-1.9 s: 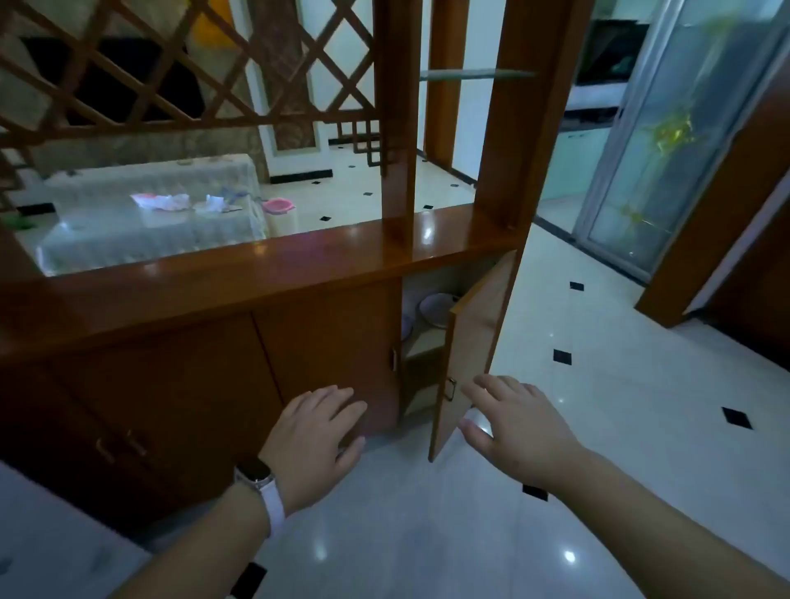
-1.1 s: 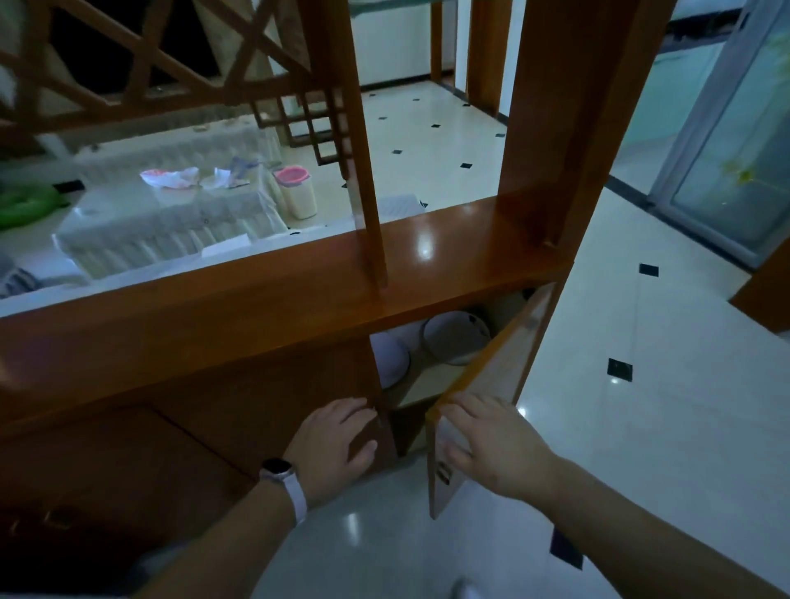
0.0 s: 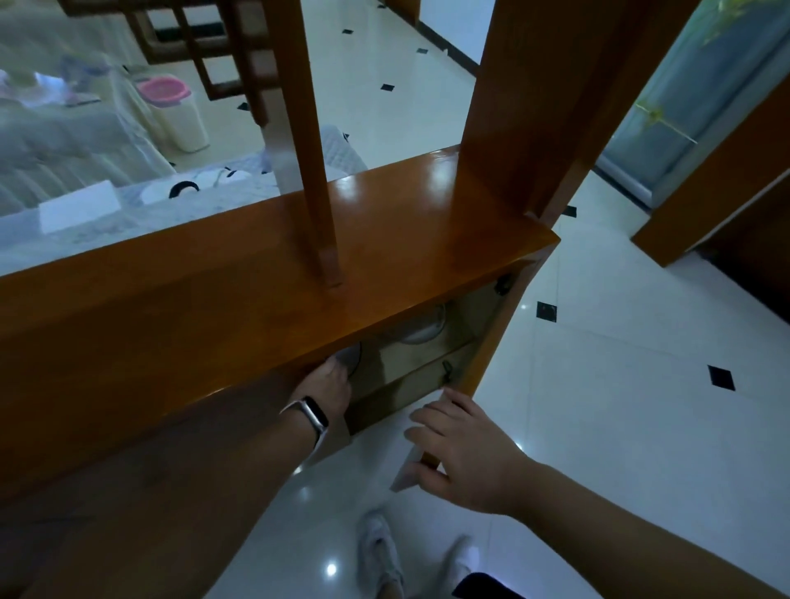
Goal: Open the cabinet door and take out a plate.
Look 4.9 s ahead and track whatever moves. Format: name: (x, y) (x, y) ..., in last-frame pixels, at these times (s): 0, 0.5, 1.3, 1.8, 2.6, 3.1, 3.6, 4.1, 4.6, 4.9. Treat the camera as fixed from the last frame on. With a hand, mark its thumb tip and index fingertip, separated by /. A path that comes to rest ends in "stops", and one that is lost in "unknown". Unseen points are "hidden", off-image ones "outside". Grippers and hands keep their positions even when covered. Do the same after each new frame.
wooden cabinet door: (475, 377) (475, 373) (507, 386) (537, 420) (524, 358) stops
wooden cabinet door: (204, 445) (180, 476) (194, 529) (191, 584) outside outside stops
left hand: (340, 396)/(343, 371) (355, 426)/(354, 400) (390, 574)/(371, 560) outside outside outside outside outside/(123, 598) (160, 554)/(148, 538) (184, 505)/(173, 490)
right hand: (411, 461)/(414, 442) (421, 470)/(424, 455) (492, 514)/(501, 500) (591, 530)/(562, 498) outside outside outside/(302, 570) (275, 535)/(270, 496) (245, 495)/(243, 464) (234, 466)/(236, 438)

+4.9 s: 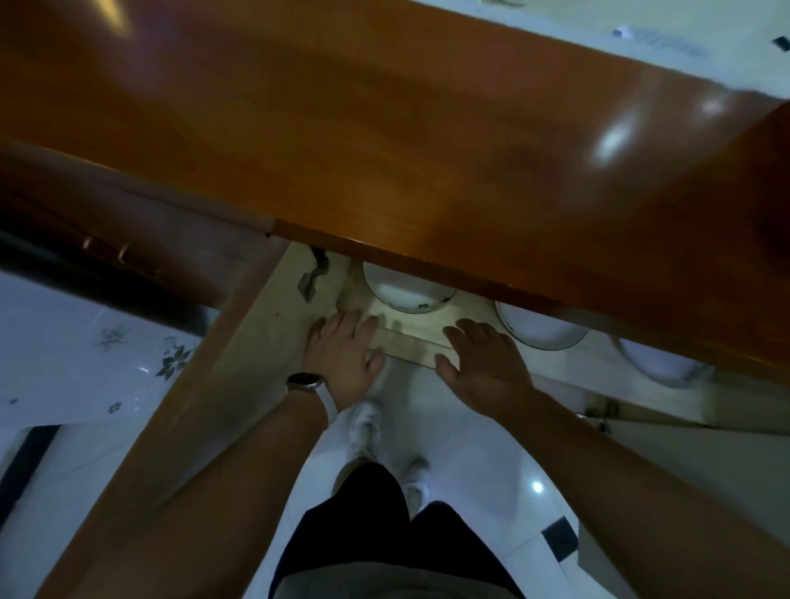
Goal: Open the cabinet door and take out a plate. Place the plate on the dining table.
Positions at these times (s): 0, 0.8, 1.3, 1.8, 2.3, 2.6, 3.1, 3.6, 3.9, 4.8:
white plate with cartoon print: (409, 284) (412, 279) (412, 277) (423, 315) (479, 394) (564, 451) outside outside hidden hidden
left hand: (379, 350)/(370, 325) (384, 292)/(386, 292) (386, 309)/(379, 292) (382, 342)/(372, 304) (416, 416)/(417, 369) (483, 454)/(499, 405) outside/(730, 555) outside unknown
right hand: (438, 355)/(448, 328) (434, 304)/(439, 311) (434, 310)/(439, 301) (451, 358)/(459, 331) (513, 455)/(523, 410) (587, 528)/(610, 494) outside outside unknown

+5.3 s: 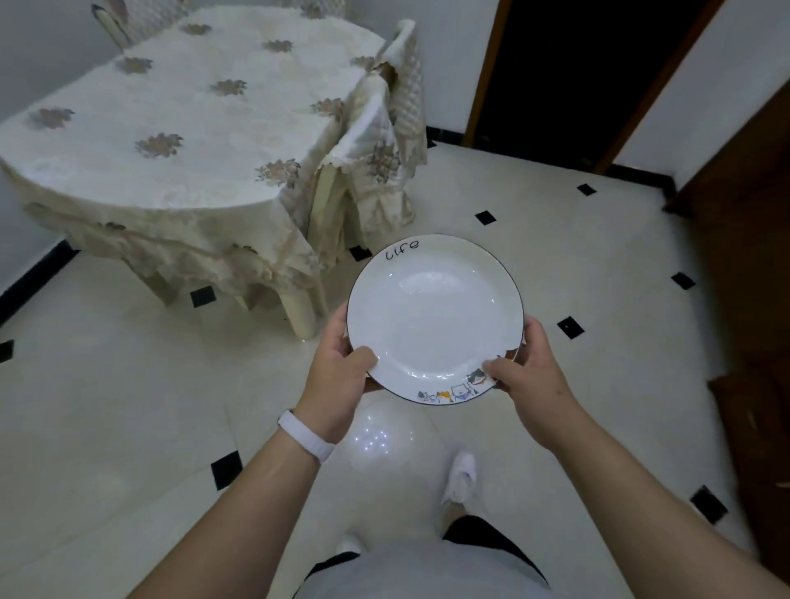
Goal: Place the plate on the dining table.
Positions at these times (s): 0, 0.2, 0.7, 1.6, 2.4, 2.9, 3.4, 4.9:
white plate with cartoon print: (434, 319) (465, 282) (557, 179) (570, 85) (553, 27) outside outside outside
left hand: (374, 363)/(371, 300) (410, 314)/(412, 258) (515, 202)/(517, 157) (536, 95)/(542, 70) (534, 35)/(533, 16) (528, 10)/outside (493, 2)/outside outside
right hand: (485, 366)/(493, 322) (506, 324)/(512, 288) (591, 213)/(592, 186) (590, 111)/(598, 89) (574, 43)/(571, 32) (562, 15)/(558, 3) (525, 4)/outside outside

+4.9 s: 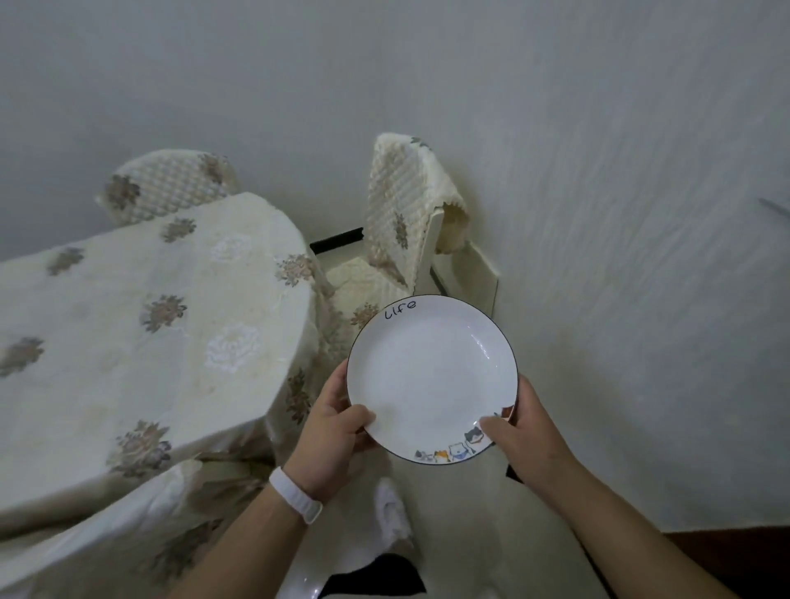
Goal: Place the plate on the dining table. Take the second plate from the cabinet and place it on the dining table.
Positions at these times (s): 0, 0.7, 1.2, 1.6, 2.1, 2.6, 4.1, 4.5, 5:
white plate with cartoon print: (432, 379) (328, 259) (268, 252) (248, 239) (228, 242) (230, 262) stops
left hand: (370, 421)/(369, 361) (289, 291)/(281, 253) (235, 278)/(225, 255) (233, 268)/(211, 249) (219, 269)/(193, 255) (220, 285)/(195, 267) (214, 261)/(192, 266) (218, 289)/(193, 298) (144, 475)/(112, 494)
right hand: (483, 424)/(478, 372) (357, 272)/(351, 244) (301, 253)/(289, 232) (279, 226)/(263, 215) (254, 224)/(239, 216) (255, 250)/(248, 245) (242, 214)/(234, 215) (225, 247)/(211, 251) (141, 404)/(134, 408)

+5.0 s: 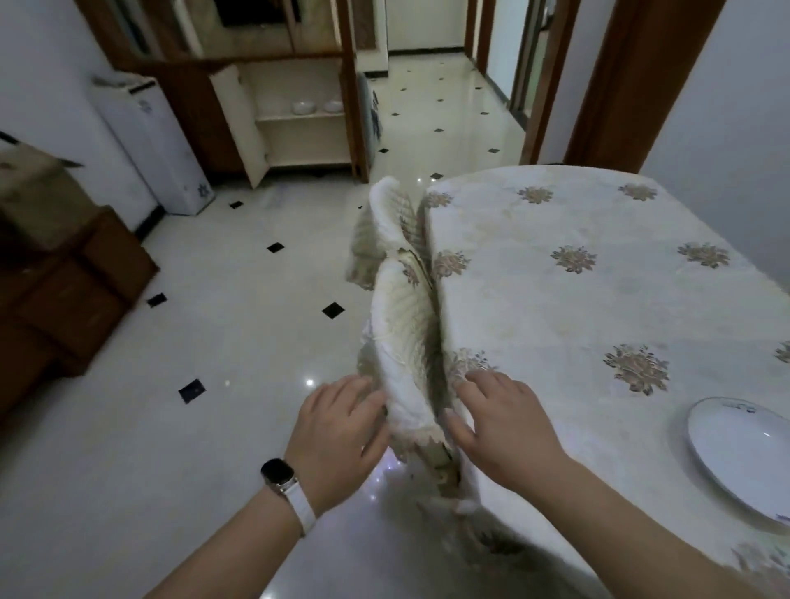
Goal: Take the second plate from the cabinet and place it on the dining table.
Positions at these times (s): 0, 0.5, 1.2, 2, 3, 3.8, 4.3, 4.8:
left hand: (382, 425)/(379, 398) (160, 403)/(158, 379) (174, 297)/(169, 284) (162, 233)/(161, 222) (138, 172)/(139, 167) (177, 118)/(178, 115) (165, 102)/(169, 102) (174, 100)/(177, 97)
right hand: (453, 412)/(460, 398) (224, 372)/(248, 358) (226, 276)/(241, 278) (199, 217)/(212, 219) (169, 160)/(180, 163) (201, 111)/(210, 116) (187, 98)/(194, 98) (192, 91)/(199, 92)

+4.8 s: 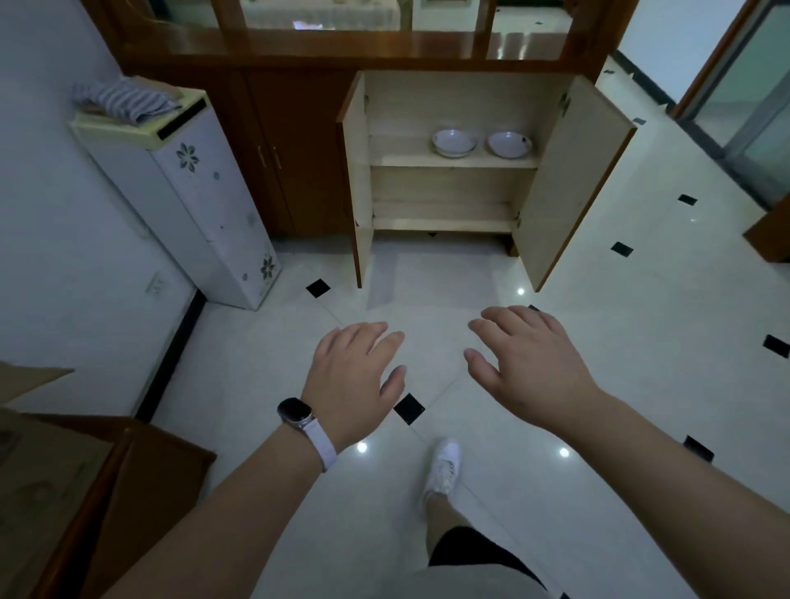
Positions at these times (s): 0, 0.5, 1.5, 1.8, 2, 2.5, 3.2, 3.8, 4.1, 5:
left hand: (395, 369)/(393, 340) (426, 231)/(424, 216) (410, 122)/(412, 117) (400, 104)/(403, 99) (401, 100)/(404, 94) (446, 94)/(448, 93) (461, 108)/(461, 106) (441, 151)/(440, 150) (440, 144)/(438, 150) (437, 139)/(434, 148)
right hand: (474, 352)/(481, 334) (478, 224)/(481, 215) (450, 118)/(458, 123) (438, 98)/(447, 105) (442, 90)/(450, 97) (475, 96)/(480, 100) (488, 100)/(490, 106) (466, 142)/(472, 145) (469, 144)/(477, 150) (472, 147)/(474, 150)

